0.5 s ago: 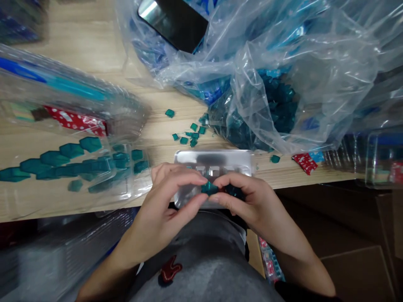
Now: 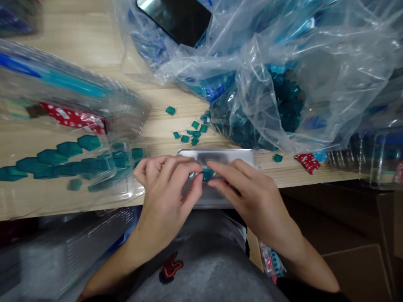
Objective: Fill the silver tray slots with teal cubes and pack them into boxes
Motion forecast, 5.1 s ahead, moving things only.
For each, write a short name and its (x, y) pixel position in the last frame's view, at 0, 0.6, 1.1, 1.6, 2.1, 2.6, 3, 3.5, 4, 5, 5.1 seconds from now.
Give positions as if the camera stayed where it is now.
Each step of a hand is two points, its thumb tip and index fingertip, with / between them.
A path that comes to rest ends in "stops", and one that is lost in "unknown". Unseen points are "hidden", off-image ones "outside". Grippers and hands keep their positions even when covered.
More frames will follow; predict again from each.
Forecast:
teal cube: (207, 174) (198, 171) hidden hidden hidden hidden hidden hidden hidden (203, 173) (203, 173)
teal cube: hidden hidden (222, 189) (221, 190) (221, 173) (218, 173) stops
teal cube: hidden hidden hidden (241, 187) (291, 173) (281, 169) (238, 174) (231, 172) (236, 173) (205, 138) hidden
left hand: (197, 173)/(202, 171) (184, 177)/(193, 172) (220, 191)/(226, 175) (213, 191)/(237, 171) (217, 175)/(225, 172) (218, 180)/(231, 169) (219, 182)/(221, 163) (218, 181)/(223, 163) (228, 180)/(235, 171) (200, 149)/(202, 134) (188, 143)/(192, 122)
right hand: (212, 179)/(205, 166) (211, 175)/(200, 166) (222, 191)/(205, 155) (228, 194)/(210, 157) (278, 172)/(275, 147) (272, 175)/(277, 158) (238, 180)/(232, 165) (235, 177)/(229, 165) unknown

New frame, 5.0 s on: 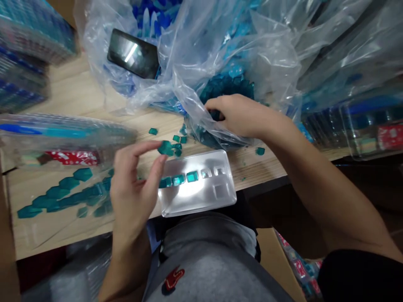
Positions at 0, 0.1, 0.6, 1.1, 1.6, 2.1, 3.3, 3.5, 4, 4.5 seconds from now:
teal cube: hidden hidden hidden (214, 162) (213, 168) (187, 195) hidden hidden hidden (205, 174)
teal cube: hidden hidden hidden hidden hidden hidden (175, 174) (169, 178) (177, 184) (182, 193)
left hand: (163, 159)/(161, 146) (151, 156)/(151, 138) (165, 165)/(169, 153) (207, 174)/(202, 151) (195, 179)/(193, 157) (176, 198)/(167, 190) unknown
right hand: (215, 127)/(207, 125) (220, 120)/(214, 125) (224, 115)/(217, 121) (205, 161)/(211, 159) (217, 164)/(206, 165) (193, 156)/(171, 150) (172, 178)/(161, 170) (175, 171)/(157, 166) (180, 195)/(170, 177) (185, 190)/(180, 179)

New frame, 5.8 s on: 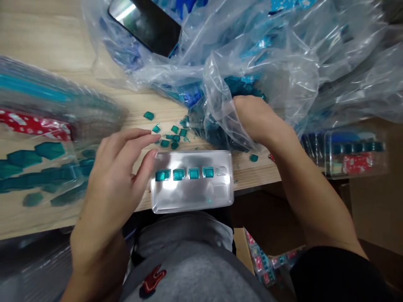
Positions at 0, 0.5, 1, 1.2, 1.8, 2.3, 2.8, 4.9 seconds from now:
silver slotted tray: (193, 181) (193, 181) (193, 181) (193, 181) (193, 181) (193, 181) (193, 179) outside
teal cube: hidden (264, 124) (234, 199) (229, 197) (226, 181) (223, 172) (222, 170) hidden
left hand: (154, 150)/(160, 135) (162, 164)/(172, 153) (216, 199)/(228, 187) (218, 194)/(228, 189) (218, 178)/(219, 181) (192, 200)/(198, 195) (184, 203)/(185, 207) (32, 217)/(34, 212)
right hand: (229, 122)/(227, 124) (264, 122)/(272, 118) (244, 202)/(261, 173) (236, 202)/(249, 178) (229, 186)/(232, 180) (226, 178)/(219, 171) (214, 201)/(207, 200) (222, 127)/(210, 112)

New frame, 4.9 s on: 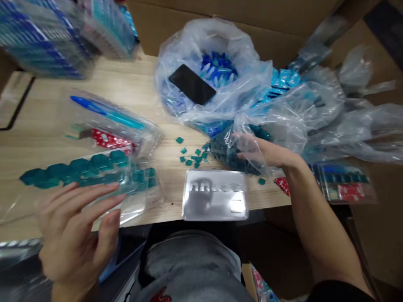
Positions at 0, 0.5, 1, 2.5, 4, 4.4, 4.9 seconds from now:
handful of teal cubes: hidden (261, 143) (280, 159) (246, 196) (242, 194) stops
teal cube: hidden hidden hidden (201, 191) (197, 186) stops
left hand: (118, 206)/(124, 202) (165, 198)/(177, 193) (260, 162)/(270, 146) (191, 197)/(206, 184) (189, 193)/(197, 183) (189, 189)/(197, 184) (185, 192)/(196, 191)
right hand: (238, 154)/(229, 142) (255, 144)/(246, 132) (278, 149)/(275, 139) (236, 193)/(230, 188) stops

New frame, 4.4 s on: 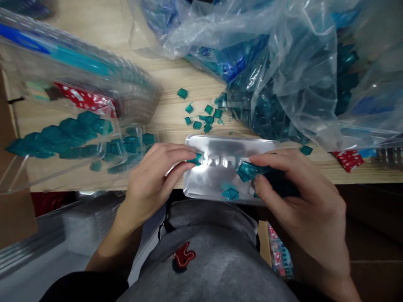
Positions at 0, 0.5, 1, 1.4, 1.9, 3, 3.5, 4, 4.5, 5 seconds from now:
handful of teal cubes: (271, 179) (270, 179) (277, 182) (280, 183) (280, 183) (285, 197) (285, 205) (277, 200) (295, 208) (275, 204)
teal cube: (230, 194) (230, 194) (219, 182) (210, 171) (212, 163) hidden hidden (227, 164) stops
teal cube: (246, 171) (246, 172) (252, 174) (256, 174) (255, 174) (252, 193) (246, 187) (243, 195) (243, 197) (242, 201)
left hand: (191, 164)/(199, 159) (187, 167)/(199, 166) (239, 202)/(237, 189) (203, 179)/(213, 175) (211, 171)/(219, 163) (245, 200)/(265, 184) (237, 190)/(260, 182) (246, 196)/(258, 200) (240, 202)/(246, 192) (243, 207)/(251, 221)
right hand: (258, 172)/(248, 164) (257, 173)/(248, 164) (264, 175)/(254, 167) (266, 175)/(257, 167) (266, 175)/(256, 168) (264, 187)/(260, 178) (261, 198)/(247, 189) (270, 177)/(251, 183) (260, 197)/(256, 197) (270, 181)/(259, 189)

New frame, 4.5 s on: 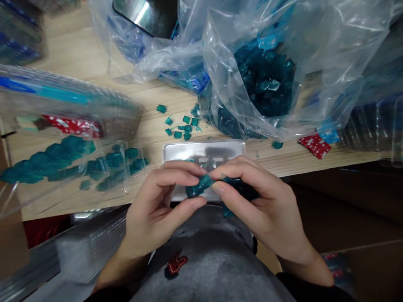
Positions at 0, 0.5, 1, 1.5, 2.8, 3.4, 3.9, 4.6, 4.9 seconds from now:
handful of teal cubes: (241, 190) (232, 192) (240, 194) (270, 186) (226, 185) stops
teal cube: (198, 187) (202, 192) (201, 191) (166, 203) (210, 168) (204, 167) (205, 166) stops
teal cube: hidden hidden hidden hidden hidden hidden (220, 166) (178, 165) (156, 172)
left hand: (200, 193)/(198, 182) (206, 198)/(205, 206) (211, 195)/(199, 198) (192, 191)/(188, 204) (205, 167)/(216, 160) (206, 171)/(211, 162) (222, 174)/(229, 158) (183, 170)/(187, 154) (155, 172)/(151, 157)
right hand: (213, 185)/(208, 186) (226, 172)/(218, 180) (214, 186)/(208, 188) (261, 165)/(259, 168) (233, 185)/(228, 173) (235, 173)/(232, 166) (241, 161)/(244, 150) unknown

